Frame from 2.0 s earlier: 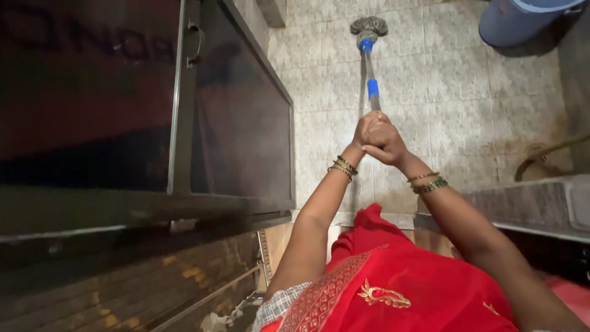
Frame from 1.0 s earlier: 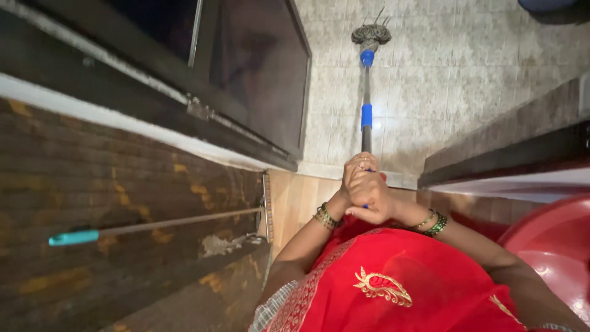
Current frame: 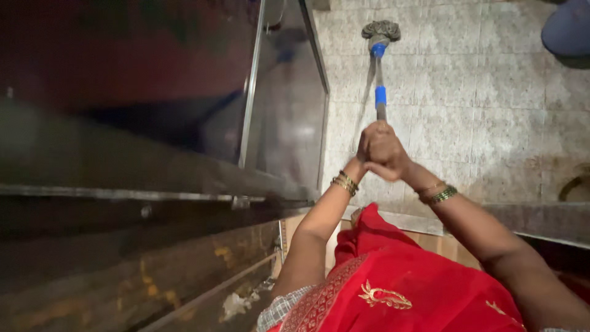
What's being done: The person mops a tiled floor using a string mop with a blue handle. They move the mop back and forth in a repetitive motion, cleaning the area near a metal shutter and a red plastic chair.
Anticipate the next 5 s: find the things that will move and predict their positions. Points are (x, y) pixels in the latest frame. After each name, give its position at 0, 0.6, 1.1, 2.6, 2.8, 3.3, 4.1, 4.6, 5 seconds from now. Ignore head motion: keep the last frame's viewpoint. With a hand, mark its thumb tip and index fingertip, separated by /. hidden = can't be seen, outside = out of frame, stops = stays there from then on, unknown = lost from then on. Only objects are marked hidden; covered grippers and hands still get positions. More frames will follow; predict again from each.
string mop with blue-trimmed handle: (380, 83) (377, 99) (351, 170) (353, 107) (348, 136) (343, 212) (353, 82) (353, 117) (355, 199)
left hand: (389, 138)/(388, 138) (385, 163)/(384, 162) (369, 249)/(376, 241) (376, 173)/(381, 170) (373, 195)/(379, 196) (379, 268)/(380, 266) (372, 128)/(381, 130) (391, 185)/(391, 189) (398, 258)/(399, 250)
right hand: (363, 164)/(380, 163) (365, 197)/(375, 198) (360, 302)/(372, 292) (361, 204)/(369, 208) (361, 232)/(373, 237) outside (364, 155)/(373, 160) (377, 211)/(382, 216) (385, 291)/(398, 304)

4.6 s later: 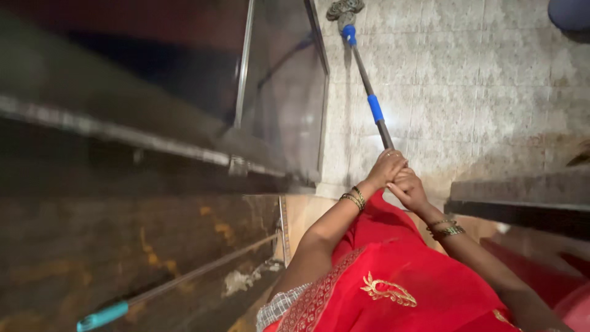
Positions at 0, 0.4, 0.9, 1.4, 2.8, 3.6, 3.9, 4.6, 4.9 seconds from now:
string mop with blue-trimmed handle: (369, 89) (371, 166) (377, 253) (372, 167) outside (374, 272) (369, 249) outside outside
left hand: (405, 161)/(404, 165) (411, 228)/(412, 221) outside/(416, 319) (388, 234)/(393, 232) outside (416, 321)/(421, 314) (407, 296)/(409, 297) outside outside
right hand: (389, 185)/(395, 190) (399, 256)/(411, 269) outside (370, 272)/(381, 274) outside outside outside outside outside

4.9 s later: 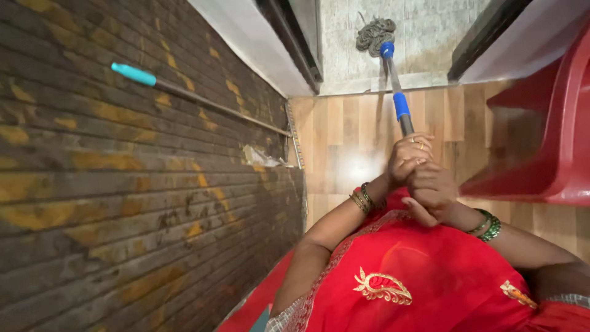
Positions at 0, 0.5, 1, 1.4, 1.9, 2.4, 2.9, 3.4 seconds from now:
string mop with blue-trimmed handle: (397, 89) (406, 2) (417, 35) (419, 84) (428, 41) outside outside outside
left hand: (421, 162)/(429, 159) (423, 61)/(430, 62) (445, 117)/(447, 118) (449, 157)/(451, 160) (436, 122)/(439, 124) (435, 19)/(438, 28) outside (443, 49)/(431, 55)
right hand: (405, 196)/(419, 200) (412, 70)/(411, 76) (442, 122)/(438, 137) (439, 182)/(440, 193) (416, 143)/(421, 153) (405, 23)/(414, 33) outside (416, 44)/(420, 55)

